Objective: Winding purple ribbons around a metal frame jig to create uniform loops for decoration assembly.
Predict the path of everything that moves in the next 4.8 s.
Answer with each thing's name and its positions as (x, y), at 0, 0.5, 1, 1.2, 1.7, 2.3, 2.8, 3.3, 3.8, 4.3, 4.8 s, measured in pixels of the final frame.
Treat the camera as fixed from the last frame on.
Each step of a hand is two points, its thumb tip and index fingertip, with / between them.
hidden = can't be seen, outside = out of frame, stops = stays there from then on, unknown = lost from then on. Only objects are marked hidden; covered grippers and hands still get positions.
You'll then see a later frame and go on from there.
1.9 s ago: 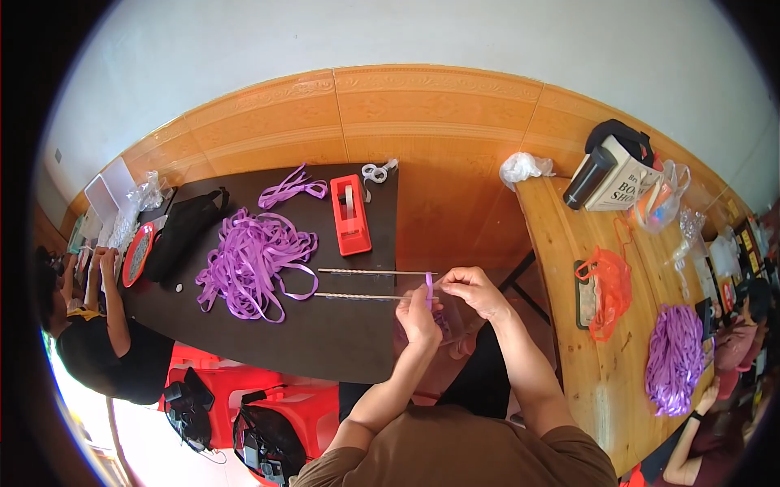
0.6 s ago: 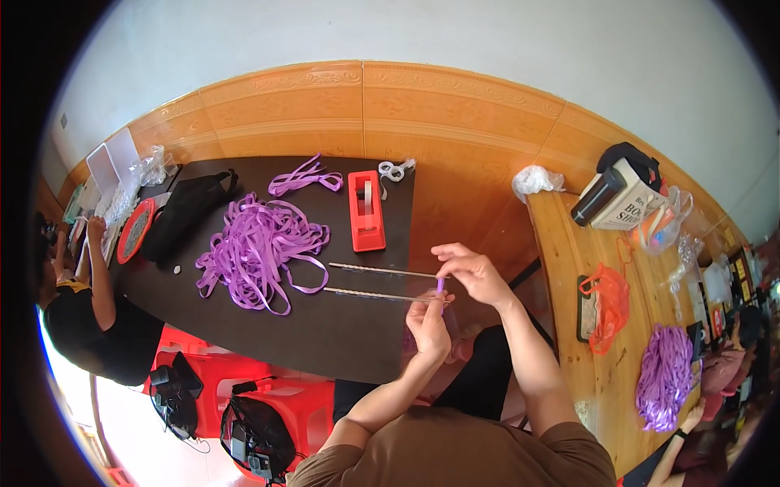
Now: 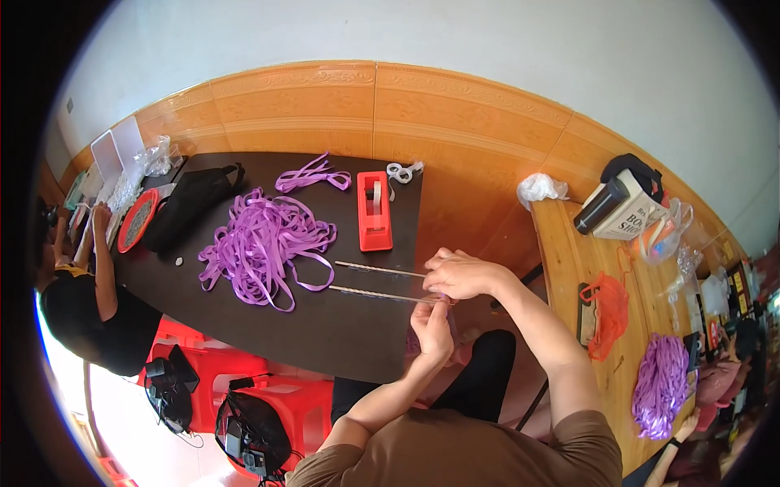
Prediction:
purple ribbon: (442, 298) (443, 298) (443, 295) (444, 288) (442, 292) (445, 297) (449, 318) hidden hidden hidden hidden
purple ribbon: hidden hidden hidden hidden hidden hidden (319, 269) (460, 355) (498, 330) (481, 328) (492, 321)
left hand: (444, 299)/(445, 301) (445, 298)/(447, 301) (443, 298)/(445, 299) (442, 298)/(445, 299) (439, 300)/(444, 304) (484, 377)/(488, 369) (316, 297)/(313, 290) (452, 354)/(459, 340) (490, 355)/(494, 335) (476, 346)/(471, 318) (482, 349)/(482, 328)
right hand: (436, 290)/(432, 289) (437, 293)/(441, 292) (447, 291)/(446, 294) (452, 292)/(449, 294) (447, 290)/(437, 286) (444, 284)/(438, 276) (473, 291)/(476, 285) (477, 331)/(468, 322) (499, 317)/(496, 311) (499, 306)/(494, 302) (505, 305)/(497, 304)

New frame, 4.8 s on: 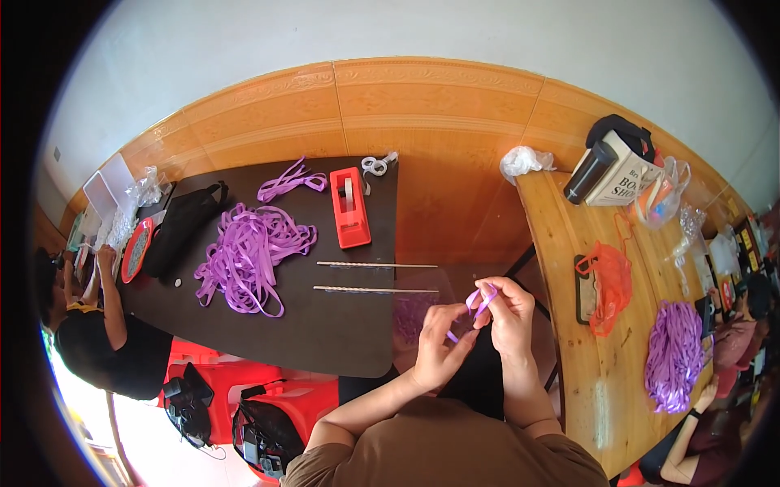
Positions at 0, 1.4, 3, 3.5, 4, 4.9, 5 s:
purple ribbon: (477, 304) (456, 320) (425, 284) (425, 306) (422, 312) (423, 326) (424, 326)
left hand: (471, 334)/(468, 313) (457, 330)/(459, 322) (431, 303)/(437, 302) (430, 335)/(437, 334) (425, 346)/(423, 339) (428, 300)/(425, 298) (425, 296)/(425, 293)
right hand: (486, 287)/(479, 286) (471, 318)/(465, 312) (424, 303)/(423, 300) (424, 335)/(426, 337) (422, 359)/(422, 359) (418, 382)/(418, 381) (419, 385)/(419, 383)

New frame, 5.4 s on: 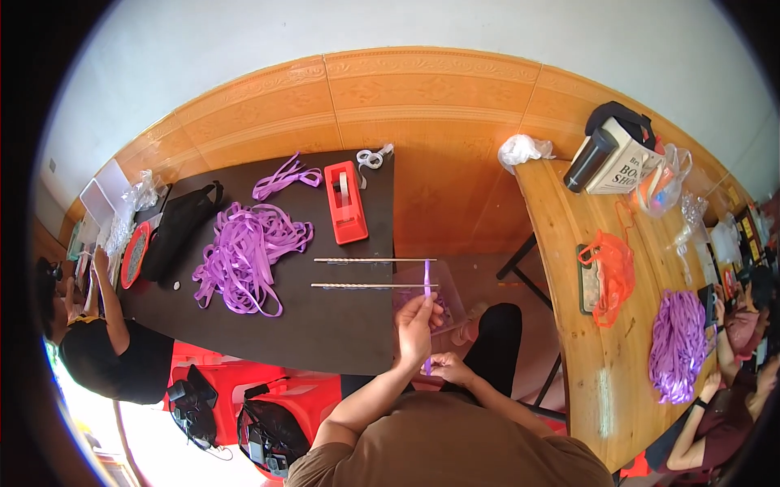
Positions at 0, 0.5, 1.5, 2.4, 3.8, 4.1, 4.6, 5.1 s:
purple ribbon: (428, 290) (427, 291) (425, 262) (429, 275) (427, 303) stops
left hand: (430, 301)/(437, 296) (428, 302)/(437, 300) (444, 327)/(453, 322) (426, 268)/(429, 259) (423, 342)/(434, 343) (423, 354)/(435, 354) (423, 362)/(439, 366) (423, 346)/(436, 349)
right hand: (426, 371)/(423, 370) (467, 317)/(466, 311) (420, 244)/(423, 254) (426, 273)/(426, 276) (436, 332)/(428, 317) (434, 337)/(427, 324) (429, 342)/(424, 331) (430, 333)/(428, 321)

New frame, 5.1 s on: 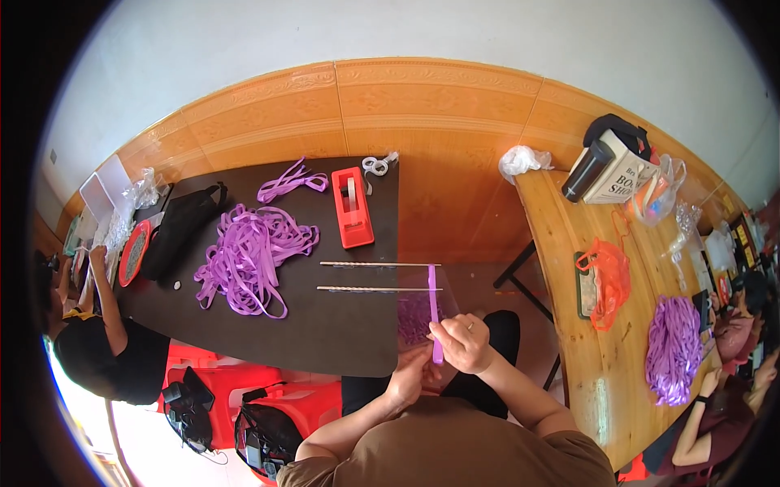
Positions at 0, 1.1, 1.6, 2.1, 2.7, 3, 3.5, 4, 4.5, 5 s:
purple ribbon: (434, 309) (433, 274) (430, 280) (431, 284) (431, 279) (431, 278) (430, 280) (431, 285) (436, 287) (435, 294)
left hand: (426, 350)/(438, 353) (431, 273)/(428, 259) (431, 295)/(439, 293) (431, 303)/(440, 302) (431, 299)/(439, 310) (416, 299)/(431, 299) (417, 293)/(429, 290) (419, 293)/(430, 292) (422, 293)/(434, 291) (425, 292)/(436, 288)
right hand: (434, 336)/(433, 324) (433, 262)/(429, 268) (440, 306)/(436, 311) (449, 300)/(447, 295) (438, 298)/(437, 288) (437, 300)/(435, 293) (438, 305)/(438, 300) (448, 280)/(451, 275) (365, 215)/(377, 227) (351, 207)/(357, 212)

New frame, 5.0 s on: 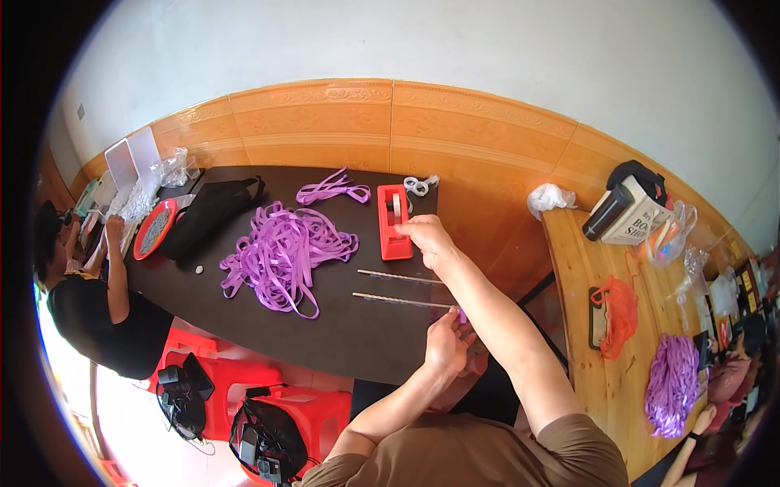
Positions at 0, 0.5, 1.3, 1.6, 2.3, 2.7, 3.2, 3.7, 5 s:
purple ribbon: (462, 314) (465, 289) (461, 304) stops
piece of clear tape: hidden (398, 247) (462, 280) (459, 292) (459, 292) (460, 291) (459, 290) (460, 292) hidden
left hand: (453, 311)/(464, 309) (453, 315)/(466, 310) (442, 304)/(460, 311) (440, 300)/(454, 314) (446, 295)/(457, 305) (447, 296)/(456, 298) (446, 292)/(457, 298) (452, 295)/(457, 303) (452, 298)/(457, 305)
right hand: (394, 222)/(399, 229) (397, 253)/(399, 260) (470, 287)/(476, 291) (465, 298)/(473, 298) (466, 299)/(475, 299) (467, 298)/(475, 299) (468, 299)/(474, 300) (466, 299)/(476, 298) (469, 300)/(467, 301)

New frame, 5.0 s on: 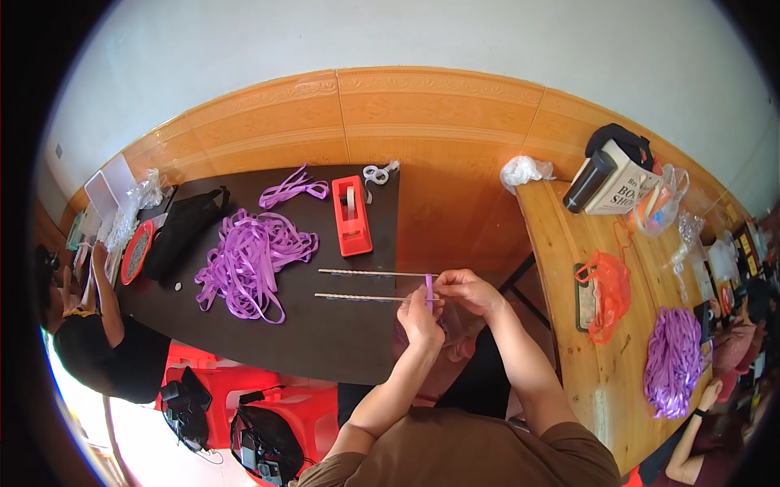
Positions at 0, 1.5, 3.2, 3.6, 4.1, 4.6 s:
purple ribbon: hidden hidden hidden hidden (272, 295) (460, 324)
left hand: (421, 288)/(427, 294) (429, 294)/(432, 297) (442, 315)/(445, 313) (427, 366)/(431, 362) (316, 326)/(316, 321) (412, 354)/(419, 359)
right hand: (440, 288)/(438, 290) (421, 292)/(427, 290) (440, 278)/(425, 279) (436, 283)/(430, 274) (465, 287)/(469, 276) (511, 302)/(506, 300)

